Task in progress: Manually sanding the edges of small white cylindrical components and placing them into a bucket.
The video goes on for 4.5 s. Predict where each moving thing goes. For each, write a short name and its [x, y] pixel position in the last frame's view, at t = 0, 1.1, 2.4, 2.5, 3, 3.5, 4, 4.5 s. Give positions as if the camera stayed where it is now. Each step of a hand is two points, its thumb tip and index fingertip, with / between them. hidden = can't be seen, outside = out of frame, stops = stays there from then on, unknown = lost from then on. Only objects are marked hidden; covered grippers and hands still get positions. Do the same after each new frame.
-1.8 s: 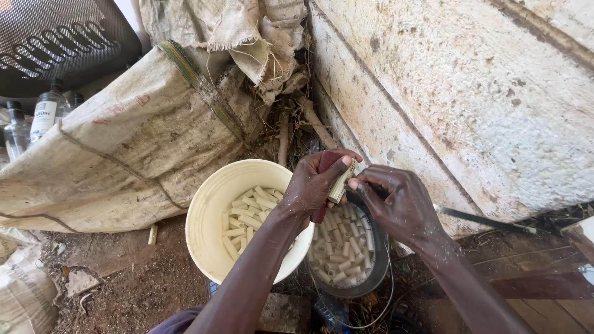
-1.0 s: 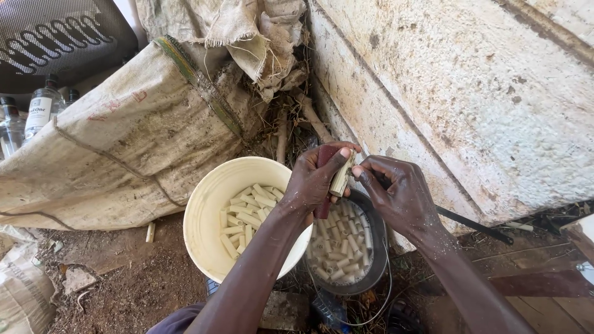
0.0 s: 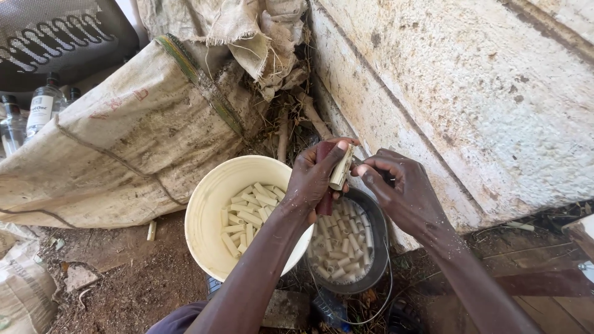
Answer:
thin dark hacksaw blade: [382, 173] [384, 142] [437, 220] [439, 222] [357, 152] [435, 224] [431, 222] [428, 216]
right hand: [365, 167]/[363, 189] [394, 150]/[373, 161] [359, 157]/[354, 173] [359, 156]/[353, 172] [362, 162]/[355, 178] [360, 165]/[353, 181] [363, 162]/[360, 177] [355, 164]/[351, 177]

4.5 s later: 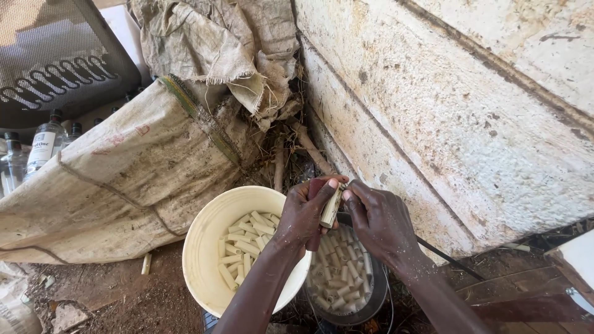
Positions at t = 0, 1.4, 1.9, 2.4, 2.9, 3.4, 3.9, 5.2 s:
small white cylindrical piece: [330, 207] [323, 197] [323, 198] [322, 192] [324, 195] [331, 202] [334, 201] [333, 206]
dark red folded sandpaper: [316, 199] [306, 186] [305, 186] [303, 182] [306, 184] [314, 190] stops
thin dark hacksaw blade: [421, 242] [409, 251] [411, 247] [410, 255] [411, 248] [421, 251] [424, 254] [423, 243]
left hand: [337, 183]/[344, 179] [324, 172]/[337, 180] [324, 174]/[335, 179] [319, 169]/[332, 172] [323, 171]/[334, 171] [334, 179]/[341, 180] [340, 175]/[343, 183] [340, 179]/[347, 179]
right hand: [348, 193]/[345, 205] [330, 214]/[315, 205] [338, 219]/[330, 200] [331, 217]/[327, 229] [333, 212]/[333, 226] [339, 205]/[335, 215] [345, 203]/[345, 214] [350, 194]/[348, 207]

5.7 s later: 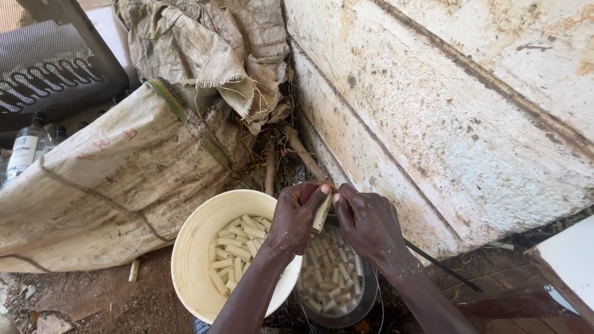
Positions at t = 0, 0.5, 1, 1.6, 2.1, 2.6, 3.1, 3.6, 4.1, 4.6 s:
small white cylindrical piece: [322, 212] [323, 209] [320, 210] [320, 207] [320, 207] [321, 209] [320, 203] [311, 195] [317, 204] [330, 210]
dark red folded sandpaper: [308, 194] [307, 193] [306, 193] [303, 192] [303, 192] [304, 193] [302, 189] [292, 184] [301, 190] [314, 196]
thin dark hacksaw blade: [410, 245] [414, 255] [410, 249] [407, 255] [407, 254] [411, 253] [404, 249] [405, 259] outside outside
left hand: [328, 185]/[333, 186] [327, 183]/[335, 183] [325, 186]/[331, 186] [323, 181]/[331, 183] [325, 182]/[332, 184] [325, 184]/[332, 186] [324, 179]/[329, 182] [310, 174]/[316, 179] [320, 180]/[325, 187] [331, 188]/[338, 196]
right hand: [337, 199]/[338, 213] [345, 190]/[344, 206] [338, 200]/[339, 215] [335, 209]/[335, 220] [329, 217]/[329, 229] [338, 200]/[340, 214] [324, 218]/[325, 232] [319, 237]/[323, 238] [492, 283]/[471, 275] [569, 277]/[535, 229]

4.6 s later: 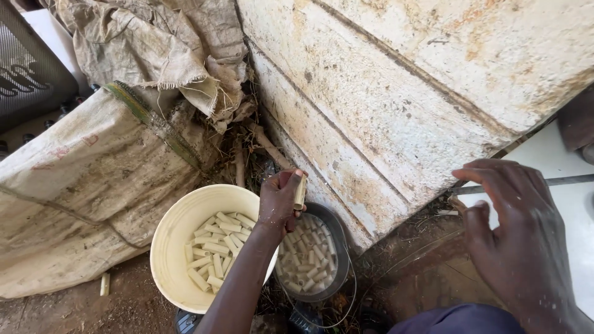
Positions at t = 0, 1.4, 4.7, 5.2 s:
small white cylindrical piece: [300, 191] hidden [323, 206] [321, 204]
dark red folded sandpaper: [284, 180] hidden [383, 176] [371, 180]
left hand: [299, 171]/[305, 178] [307, 233]/[304, 233] [315, 199]/[330, 196] [311, 202]/[321, 200]
right hand: [477, 208]/[453, 177] [312, 234]/[310, 219] [347, 195]/[335, 191] [343, 188]/[336, 192]

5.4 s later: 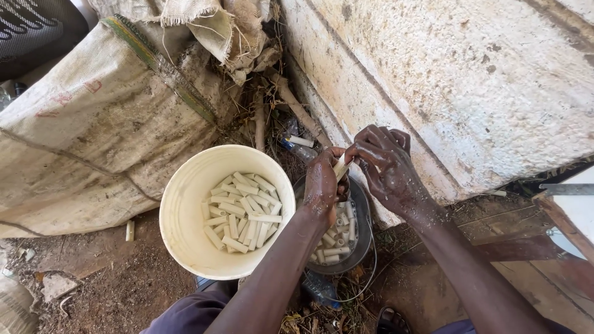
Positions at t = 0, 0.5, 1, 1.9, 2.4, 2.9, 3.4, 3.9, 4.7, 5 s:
dark red folded sandpaper: [400, 141] [402, 139] [383, 146] [404, 136] [407, 140] [395, 140] [393, 139] [393, 139] [368, 165] [367, 158]
left hand: [330, 168]/[342, 167] [330, 163]/[343, 162] [339, 156]/[349, 163] [335, 160]/[344, 158] [329, 153]/[337, 153] [331, 156]/[341, 157] [333, 159]/[342, 161] [329, 166]/[338, 164] [329, 162]/[343, 158] [337, 159]/[348, 159]
right hand: [366, 150]/[355, 153] [363, 148]/[349, 151] [368, 147]/[354, 144] [361, 164]/[355, 166] [362, 162]/[361, 141] [359, 159]/[352, 156] [352, 159]/[352, 164] [346, 166]/[348, 172] [351, 174]/[363, 153] [345, 157]/[343, 160]

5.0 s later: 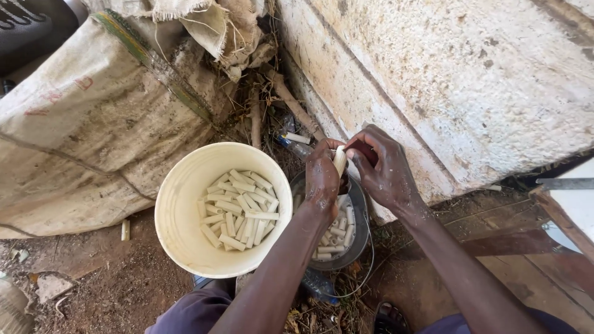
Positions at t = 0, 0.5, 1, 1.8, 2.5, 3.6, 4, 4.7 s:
small white cylindrical piece: [339, 161] [342, 162] [341, 160] [336, 163] [329, 164] [341, 147] [348, 148] [337, 152]
dark red folded sandpaper: [366, 153] [389, 139] [371, 145] [371, 144] [356, 149] [368, 159] [366, 154] [371, 151]
left hand: [335, 155]/[346, 155] [322, 170]/[342, 151] [337, 147]/[347, 147] [328, 153]/[344, 151] [325, 148]/[337, 144] [332, 140]/[333, 121] [354, 142]/[352, 128] [350, 144]/[345, 136]
right hand: [344, 153]/[341, 155] [370, 138]/[381, 118] [357, 152]/[351, 151] [356, 141]/[352, 141] [342, 150]/[345, 144] [368, 131]/[366, 122] [364, 127]/[359, 124] [368, 122]/[360, 120]

